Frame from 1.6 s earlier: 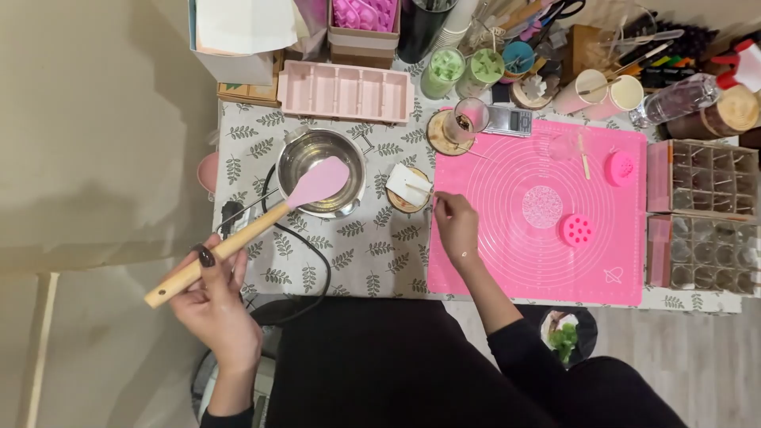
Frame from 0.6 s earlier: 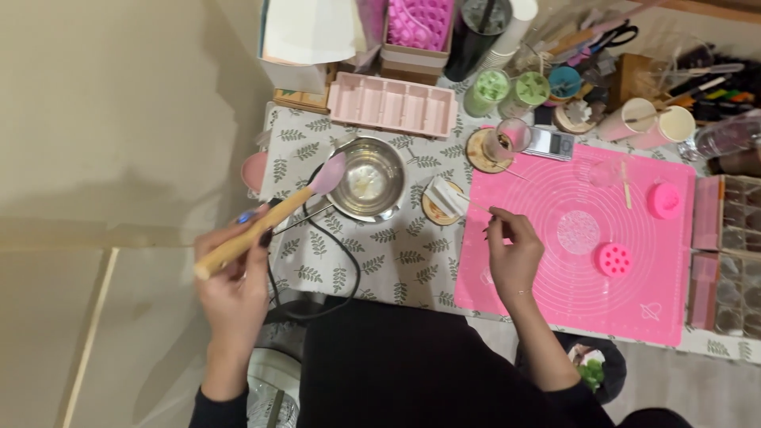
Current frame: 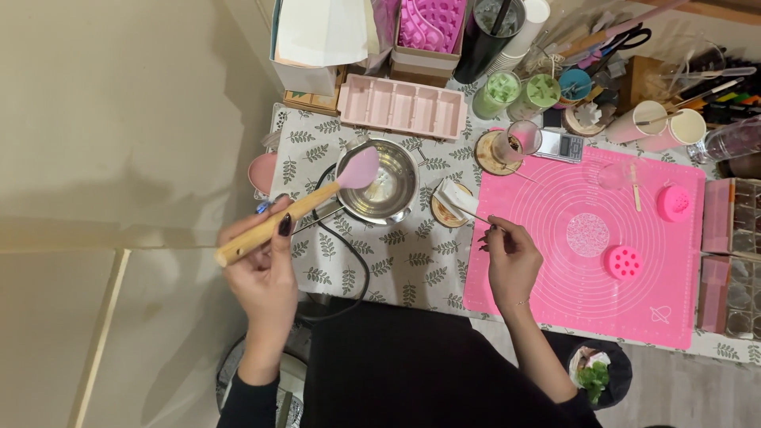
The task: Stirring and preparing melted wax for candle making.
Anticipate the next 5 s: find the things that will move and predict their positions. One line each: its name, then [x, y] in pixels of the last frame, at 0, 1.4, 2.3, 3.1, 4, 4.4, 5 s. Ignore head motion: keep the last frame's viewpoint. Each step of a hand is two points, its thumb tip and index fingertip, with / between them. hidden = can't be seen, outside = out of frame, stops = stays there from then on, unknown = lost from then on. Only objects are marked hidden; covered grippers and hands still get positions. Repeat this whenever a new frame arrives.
pink silicone spatula with wooden handle: [303, 206] [345, 155] [315, 163] [315, 169] [312, 197] stops
flat wooden craft stick: [471, 215] [470, 222] [424, 262] [421, 294] [418, 296] [415, 276] [412, 266]
left hand: [283, 225]/[263, 215] [339, 163]/[347, 146] [297, 163]/[293, 144] [300, 165]/[291, 150] [265, 199]/[262, 195] stops
right hand: [495, 229]/[489, 220] [498, 234]/[490, 225] [452, 240]/[442, 250] [425, 262]/[416, 266] [423, 260]/[416, 268] [431, 248]/[418, 250] [429, 238]/[417, 242]

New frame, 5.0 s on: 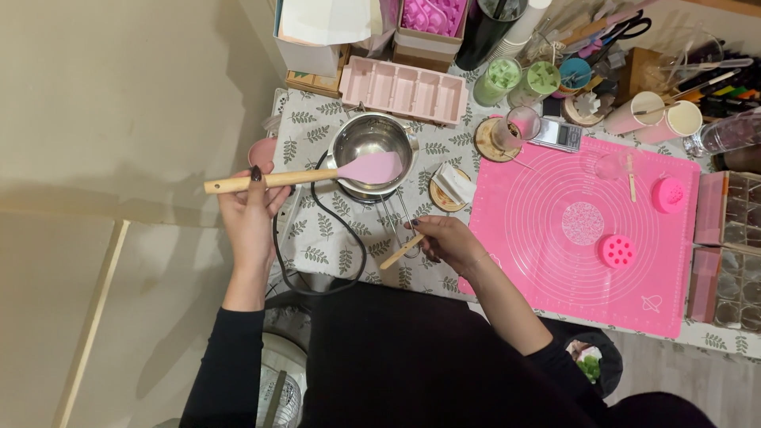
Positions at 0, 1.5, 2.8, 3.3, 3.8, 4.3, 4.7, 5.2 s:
pink silicone spatula with wooden handle: [303, 177] [282, 164] [293, 109] [290, 110] [276, 105] [277, 96] [287, 118] [262, 111]
steel melting pot with wire handle: [372, 155] [363, 148] [351, 136] [353, 131] [353, 130] [356, 131] stops
left hand: [255, 175]/[249, 172] [248, 156]/[238, 149] [272, 104]/[267, 74] [267, 89]/[260, 76] [259, 91]/[246, 74] [269, 89]/[252, 68] [267, 102]/[253, 87] [232, 101]/[214, 89]

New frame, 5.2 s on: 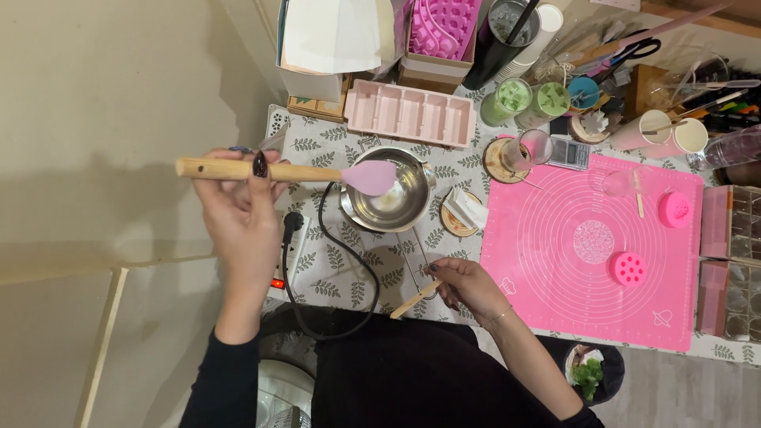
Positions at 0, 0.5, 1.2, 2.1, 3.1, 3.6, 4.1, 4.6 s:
pink silicone spatula with wooden handle: [289, 172] [298, 181] [327, 186] [328, 190] [316, 187] [294, 191] [310, 195] [310, 201]
left hand: [260, 166]/[239, 153] [286, 173]/[264, 159] [302, 178]/[285, 167] [291, 182]/[277, 173] [269, 177]/[254, 174] [258, 183]/[241, 174] [278, 182]/[264, 174] [267, 188]/[255, 184]

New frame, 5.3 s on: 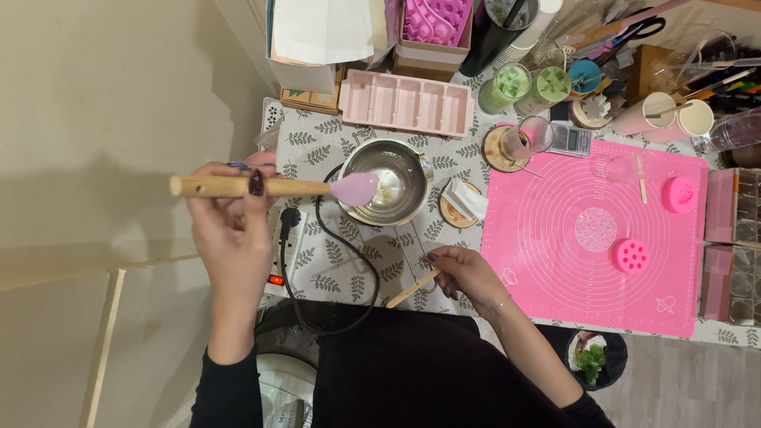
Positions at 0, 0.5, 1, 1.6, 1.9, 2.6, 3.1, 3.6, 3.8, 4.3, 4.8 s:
pink silicone spatula with wooden handle: [279, 187] [308, 192] [294, 187] [290, 188] [300, 187] [305, 192] [303, 196] [298, 197] [294, 197] [297, 198] [307, 196]
left hand: [258, 180]/[235, 167] [283, 180]/[262, 172] [280, 189]/[255, 175] [272, 188]/[244, 177] [279, 189]/[254, 178] [266, 190]/[248, 189] [260, 197]/[245, 195] [259, 198]/[241, 196] [259, 198]/[240, 196] [260, 199]/[242, 197] [275, 201]/[254, 192]

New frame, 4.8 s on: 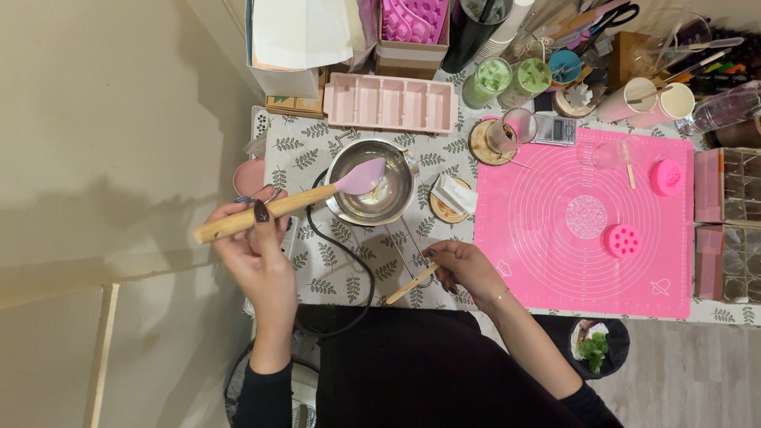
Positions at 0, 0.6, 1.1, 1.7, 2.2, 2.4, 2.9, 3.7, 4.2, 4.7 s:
pink silicone spatula with wooden handle: [294, 203] [310, 195] [303, 194] [291, 197] [288, 205] [296, 202] [302, 199] [310, 198] stops
flat wooden craft stick: [413, 283] [422, 275] [425, 274] [438, 221] [442, 211] [441, 218] [434, 224] [433, 220] [435, 193] [410, 182]
left hand: [261, 210]/[241, 203] [292, 202]/[270, 197] [293, 203]/[268, 192] [276, 202]/[246, 195] [264, 211]/[236, 208] [266, 209]/[240, 207] [275, 207]/[250, 205] [285, 205]/[260, 201] stops
right hand: [434, 252]/[425, 257] [445, 249]/[435, 251] [450, 248]/[438, 250] [475, 221]/[466, 221] [483, 220]/[474, 214] [480, 227]/[472, 222] [471, 232]/[464, 228] [471, 224]/[466, 219] [465, 206]/[462, 197] [420, 194]/[422, 192]

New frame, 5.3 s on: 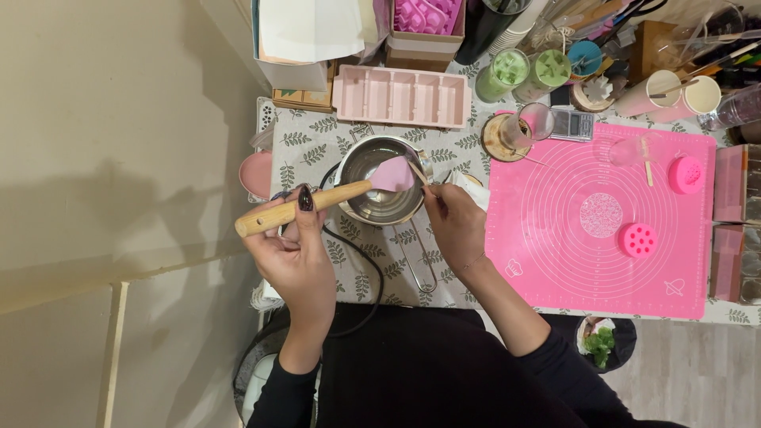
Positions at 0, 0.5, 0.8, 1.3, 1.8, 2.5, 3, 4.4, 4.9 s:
pink silicone spatula with wooden handle: [327, 199] [327, 199] [328, 201] [326, 201] [322, 203] [319, 210] [324, 209] [326, 218] [343, 209]
flat wooden craft stick: [423, 180] [423, 178] [420, 177] [412, 176] [399, 189] [492, 210] [485, 219] [474, 214] [476, 207]
left hand: [303, 206]/[279, 200] [305, 207]/[281, 202] [306, 208]/[281, 203] [305, 209]/[280, 204] [296, 212]/[272, 207] [293, 214]/[253, 218] [298, 212]/[259, 217] [312, 234]/[277, 221] [327, 226]/[296, 209]
right hand: [425, 191]/[430, 192] [422, 193]/[429, 198] [419, 191]/[427, 198] [412, 193]/[421, 198] [413, 220]/[415, 211] [512, 227]/[503, 226] [504, 234]/[500, 240] [510, 230]/[504, 235] [513, 224]/[507, 228]

